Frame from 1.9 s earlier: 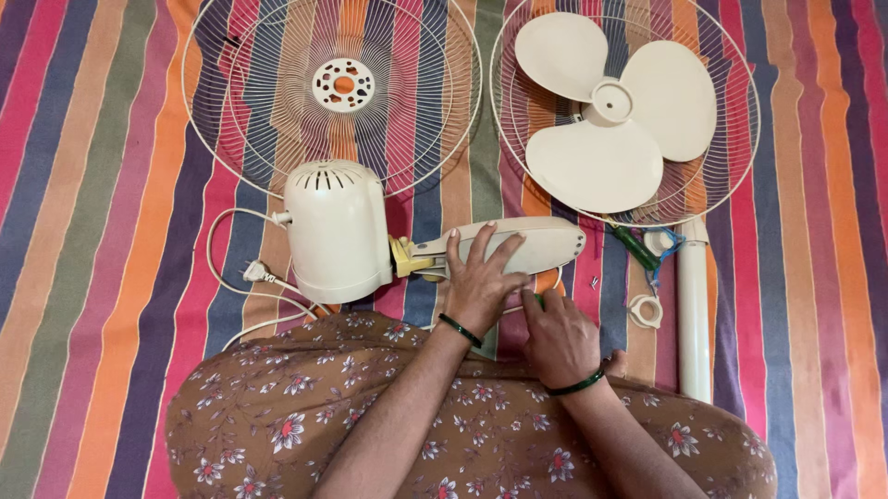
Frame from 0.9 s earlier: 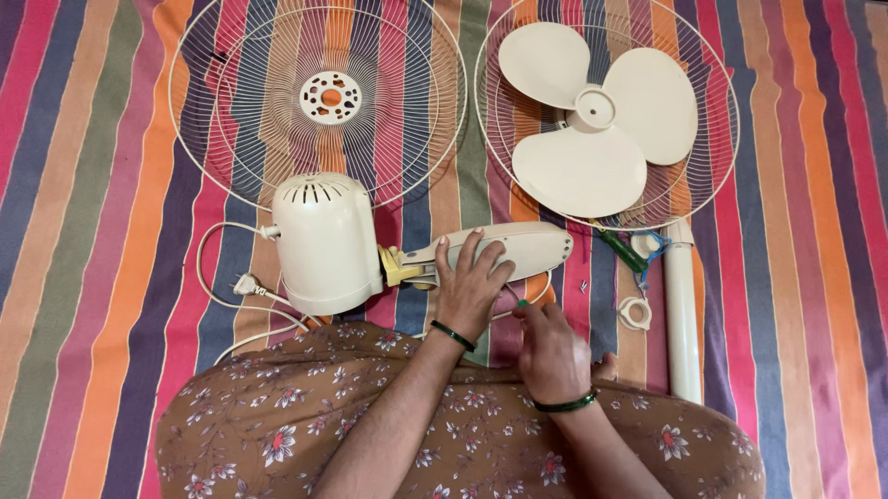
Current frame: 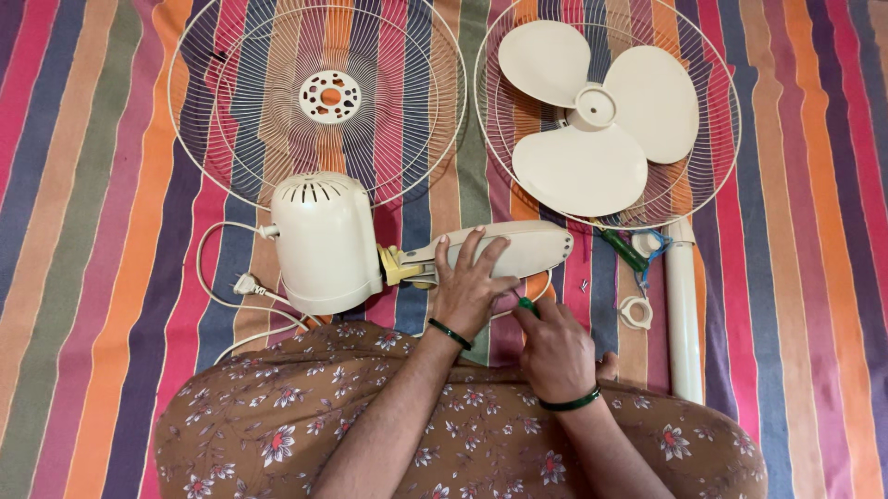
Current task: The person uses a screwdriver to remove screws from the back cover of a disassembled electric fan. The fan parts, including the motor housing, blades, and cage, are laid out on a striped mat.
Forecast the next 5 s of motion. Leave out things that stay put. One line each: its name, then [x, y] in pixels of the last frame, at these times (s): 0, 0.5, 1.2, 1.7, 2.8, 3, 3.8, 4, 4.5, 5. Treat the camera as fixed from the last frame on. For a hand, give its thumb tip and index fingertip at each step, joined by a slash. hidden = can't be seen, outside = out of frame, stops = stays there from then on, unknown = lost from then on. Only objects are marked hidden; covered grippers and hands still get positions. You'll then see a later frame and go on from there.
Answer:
small green-handled screwdriver: [526, 304] [530, 308] [525, 299] [529, 302] [532, 304] [525, 296] [533, 302] [528, 298] [536, 305] [550, 307]
left hand: [509, 306]/[514, 289] [506, 291]/[506, 292] [491, 290]/[511, 271] [504, 287]/[507, 290] [501, 281]/[502, 284] [503, 282]/[506, 277] [505, 285]/[505, 276] [502, 287]/[508, 268] [503, 281]/[504, 284] [509, 286]/[502, 282]
right hand: [535, 332]/[516, 312] [525, 310]/[521, 292] [537, 323]/[518, 300] [535, 314]/[534, 293] [540, 314]/[539, 294] [538, 320]/[528, 297] [539, 311]/[536, 290] [538, 327]/[520, 298] [536, 310]/[537, 283] [551, 312]/[554, 295]

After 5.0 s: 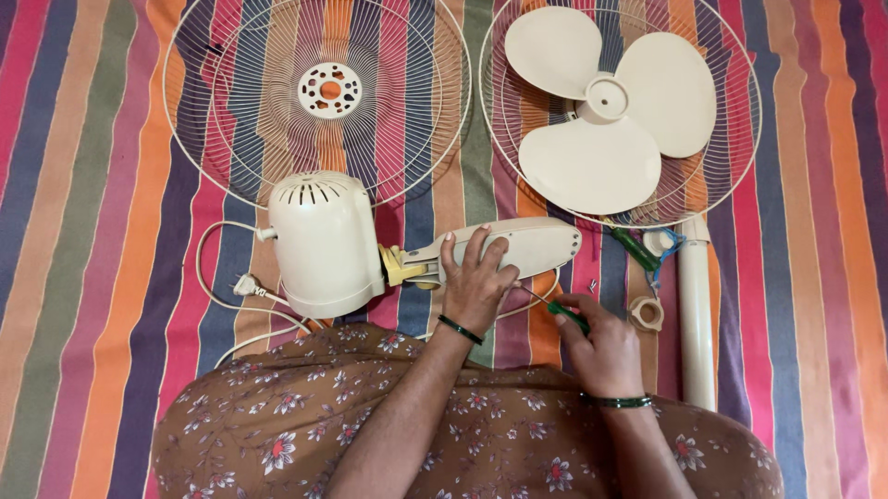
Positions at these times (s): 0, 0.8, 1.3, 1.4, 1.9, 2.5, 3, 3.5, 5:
small green-handled screwdriver: [558, 309] [545, 304] [528, 291] [529, 297] [535, 297] [534, 293] [544, 291] [536, 293] [526, 284]
left hand: [515, 286]/[508, 283] [510, 291]/[512, 274] [507, 284]/[512, 269] [506, 285]/[512, 265] [508, 285]/[513, 265] [512, 277]/[512, 275] [509, 271]/[509, 276] [507, 278]/[509, 253] [507, 277]/[510, 256]
right hand: [558, 315]/[561, 296] [544, 310]/[548, 291] [540, 315]/[528, 292] [536, 310]/[531, 292] [537, 315]/[523, 297] [536, 312]/[522, 298] [546, 298]/[549, 280] [545, 306]/[541, 288] [537, 309]/[522, 306]

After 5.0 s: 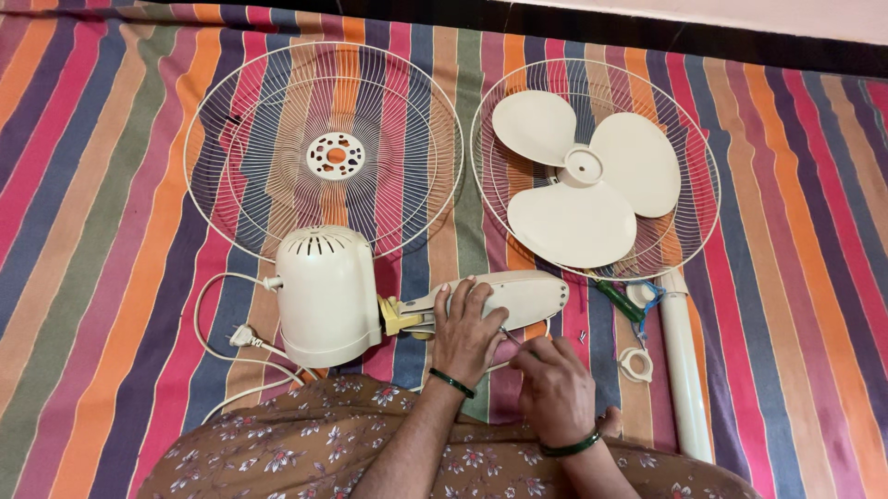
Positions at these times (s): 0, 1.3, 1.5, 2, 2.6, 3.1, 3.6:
small green-handled screwdriver: [519, 344] [529, 354] [531, 355] [552, 337] [554, 320] [549, 323] [543, 328]
left hand: [500, 339]/[502, 318] [499, 343]/[502, 311] [497, 338]/[497, 304] [492, 340]/[491, 279] [492, 322]/[489, 263] [492, 321]/[489, 263] [503, 319]/[488, 264]
right hand: [531, 370]/[516, 366] [529, 360]/[526, 339] [529, 354]/[535, 336] [546, 340]/[545, 333] [541, 319]/[542, 311] [541, 324]/[543, 312] [537, 333]/[538, 318]

